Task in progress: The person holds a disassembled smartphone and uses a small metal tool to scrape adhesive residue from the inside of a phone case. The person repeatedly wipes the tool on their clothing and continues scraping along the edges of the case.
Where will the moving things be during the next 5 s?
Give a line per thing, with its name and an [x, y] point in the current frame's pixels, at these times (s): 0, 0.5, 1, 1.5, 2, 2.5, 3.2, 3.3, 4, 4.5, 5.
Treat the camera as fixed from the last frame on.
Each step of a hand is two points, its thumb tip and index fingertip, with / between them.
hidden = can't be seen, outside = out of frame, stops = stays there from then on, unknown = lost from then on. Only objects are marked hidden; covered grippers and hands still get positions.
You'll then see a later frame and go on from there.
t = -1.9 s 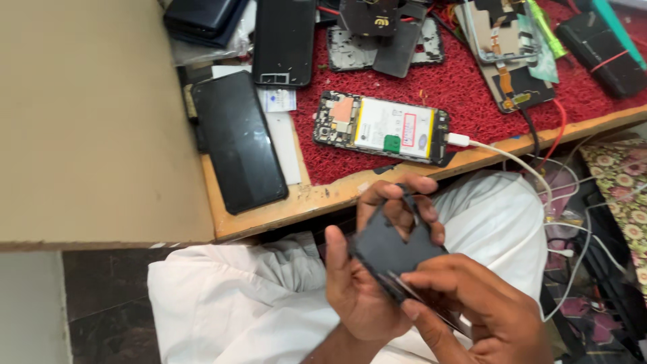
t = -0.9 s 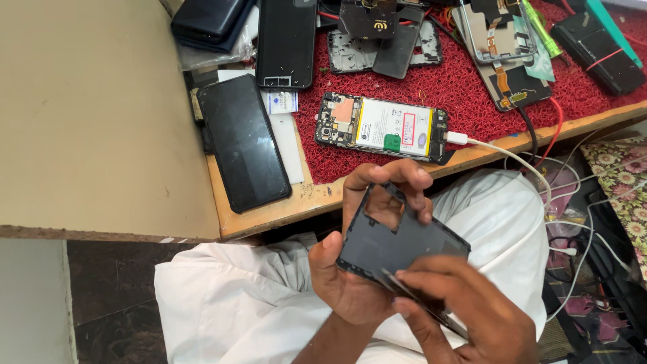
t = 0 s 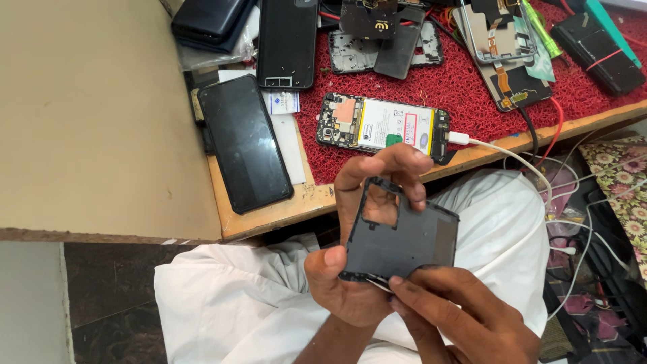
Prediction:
dark grey phone back cover: [402, 241] [408, 236] [401, 238] [394, 227] [406, 188] [327, 180] [315, 233] [311, 237] [318, 238] [327, 223] [338, 217]
metal tweezers: [400, 296] [411, 292] [415, 299] [429, 309] [478, 215] [488, 187] [446, 221] [446, 219] [461, 230] [473, 244] [475, 243]
left hand: [333, 257]/[375, 182] [356, 254]/[390, 173] [327, 204]/[367, 209] [329, 219]/[350, 223] [333, 283]/[388, 218] [381, 202]/[381, 201] [381, 220]/[358, 185] [382, 216]/[358, 176] [388, 225]/[376, 190] [399, 229]/[393, 196] [409, 226]/[400, 194]
right hand: [394, 298]/[396, 281] [407, 289]/[408, 277] [397, 302]/[405, 280] [403, 309]/[420, 287] [431, 224]/[439, 186] [475, 206]/[482, 175] [438, 239]/[440, 201] [439, 238]/[442, 197] [458, 246]/[459, 209] [472, 258]/[474, 230] [474, 253]/[478, 228]

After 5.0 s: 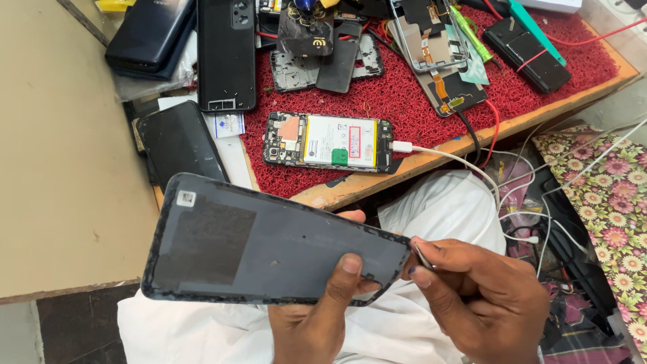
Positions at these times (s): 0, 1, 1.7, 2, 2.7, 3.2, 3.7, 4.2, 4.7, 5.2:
dark grey phone back cover: [281, 251] [297, 190] [313, 194] [316, 195] [324, 198] [331, 196] [337, 197] [339, 198] [336, 197] [328, 196]
metal tweezers: [425, 260] [431, 259] [415, 267] [411, 266] [408, 266] [406, 263] [406, 264] [408, 261] [408, 253] [412, 246]
left hand: [351, 254]/[345, 218] [357, 235]/[358, 229] [355, 237]/[348, 223] [354, 238]/[350, 223] [356, 243]/[354, 227] [358, 240]/[354, 225] [363, 242]/[358, 226] [362, 243]/[357, 222] [362, 240]/[355, 221] [358, 238]/[351, 220]
right hand: [424, 270]/[425, 245] [412, 267]/[422, 235] [409, 276]/[399, 256] [417, 276]/[407, 257] [411, 285]/[396, 256] [410, 277]/[396, 255] [400, 277]/[402, 259] [414, 279]/[402, 254] [417, 271]/[399, 248] [429, 268]/[391, 242]

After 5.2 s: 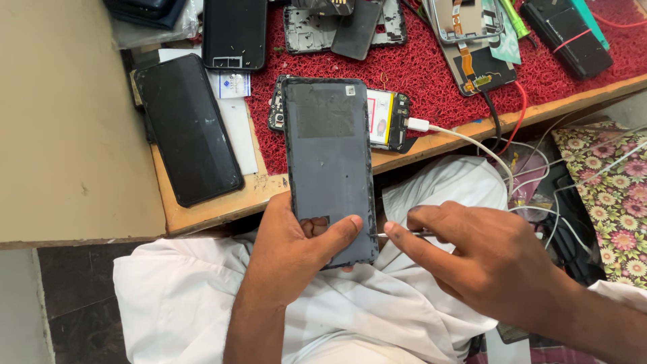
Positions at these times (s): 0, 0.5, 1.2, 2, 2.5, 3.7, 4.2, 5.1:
dark grey phone back cover: [330, 174] [345, 183] [367, 190] [363, 185] [367, 188] [360, 180] stops
metal tweezers: [412, 234] [417, 236] [424, 252] [424, 244] [425, 242] [416, 246] [417, 240] [416, 236]
left hand: [356, 221]/[351, 201] [363, 236]/[358, 220] [381, 242]/[381, 220] [378, 236]/[379, 219] [383, 237]/[382, 223] [375, 236]/[374, 218] stops
right hand: [427, 258]/[391, 228] [433, 258]/[398, 233] [420, 271]/[416, 247] [414, 263]/[412, 243] [419, 263]/[418, 242] [405, 259]/[406, 236] [417, 257]/[413, 236] [419, 251]/[414, 230]

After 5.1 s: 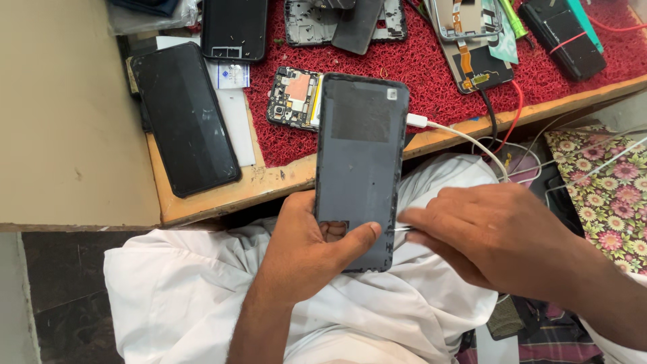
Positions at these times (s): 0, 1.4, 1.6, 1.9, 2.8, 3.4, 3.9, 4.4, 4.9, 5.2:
dark grey phone back cover: [360, 173] [368, 178] [367, 178] [362, 176] [366, 179] [366, 176] [364, 176] [376, 188] stops
metal tweezers: [414, 229] [424, 229] [425, 228] [428, 214] [426, 207] [426, 199] [422, 198] [430, 215] [433, 214] [436, 211]
left hand: [374, 231]/[373, 211] [381, 236]/[380, 216] [379, 236]/[380, 214] [378, 231]/[377, 207] [378, 237]/[384, 210] [376, 234]/[383, 206] [374, 235]/[382, 209] [383, 246]/[386, 222] [387, 241]/[389, 216] [388, 239]/[389, 214]
right hand: [417, 244]/[413, 222] [420, 239]/[417, 221] [426, 242]/[422, 224] [419, 222]/[413, 201] [434, 219]/[419, 199] [429, 211]/[420, 191] [428, 223]/[418, 199] [435, 231]/[420, 213] [431, 231]/[426, 214] [426, 229]/[425, 208]

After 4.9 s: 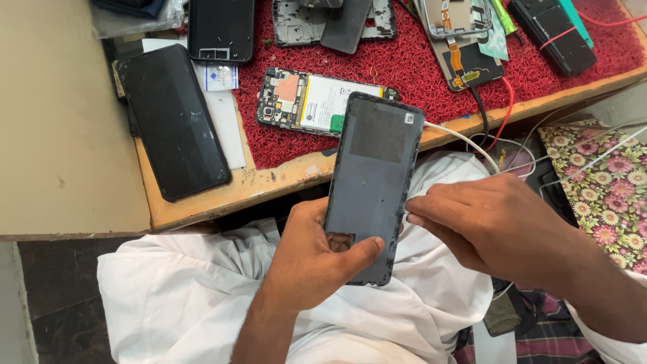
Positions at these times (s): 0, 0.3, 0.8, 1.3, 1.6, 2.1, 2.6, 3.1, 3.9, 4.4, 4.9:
dark grey phone back cover: [372, 188] [372, 186] [359, 178] [371, 186] [374, 188] [368, 186] [378, 192] [383, 188] [375, 180] [394, 190] [363, 182]
metal tweezers: [425, 214] [428, 211] [421, 197] [427, 212] [430, 213] [424, 208] [429, 220] [444, 220] [427, 211] [441, 232] [438, 196]
left hand: [379, 242]/[381, 217] [380, 240]/[381, 215] [371, 234]/[373, 211] [381, 242]/[380, 222] [384, 244]/[383, 221] [379, 240]/[378, 220] [386, 250]/[386, 224] [388, 244]/[388, 219] [380, 241]/[376, 229] [390, 252]/[390, 238] [377, 236]/[373, 208]
right hand: [423, 231]/[418, 214] [418, 229]/[417, 208] [423, 212]/[419, 193] [429, 226]/[421, 204] [429, 227]/[424, 209] [430, 226]/[421, 204] [439, 234]/[421, 212] [427, 234]/[422, 219] [432, 227]/[420, 201] [422, 253]/[419, 255] [440, 210]/[435, 191]

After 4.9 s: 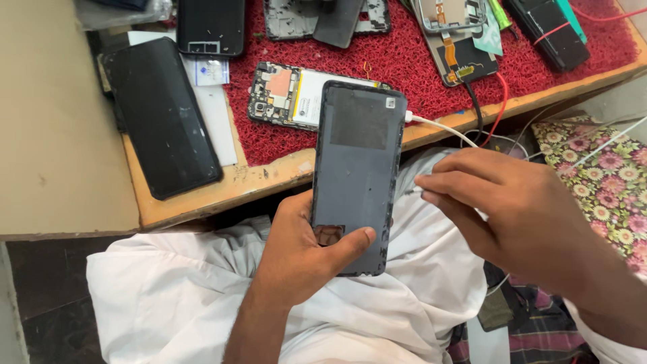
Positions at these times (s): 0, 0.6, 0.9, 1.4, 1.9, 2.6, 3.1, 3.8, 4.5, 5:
dark grey phone back cover: [357, 178] [362, 187] [367, 188] [363, 184] [363, 181] [359, 180] [358, 179] stops
metal tweezers: [433, 192] [416, 220] [422, 218] [417, 208] [417, 207] [409, 205] [410, 205] [415, 205] stops
left hand: [371, 233]/[367, 205] [372, 243]/[371, 229] [375, 245]/[375, 226] [376, 237]/[374, 217] [375, 235]/[373, 215] [370, 234]/[368, 214] [370, 234]/[368, 212] [370, 230]/[368, 208] [370, 230]/[368, 215] [368, 229]/[366, 209]
right hand: [435, 206]/[429, 188] [417, 231]/[409, 216] [427, 229]/[411, 212] [417, 218]/[409, 200] [415, 221]/[413, 205] [407, 215]/[408, 198] [407, 214]/[408, 199] [407, 219]/[407, 203] [405, 223]/[410, 200] [402, 227]/[403, 200]

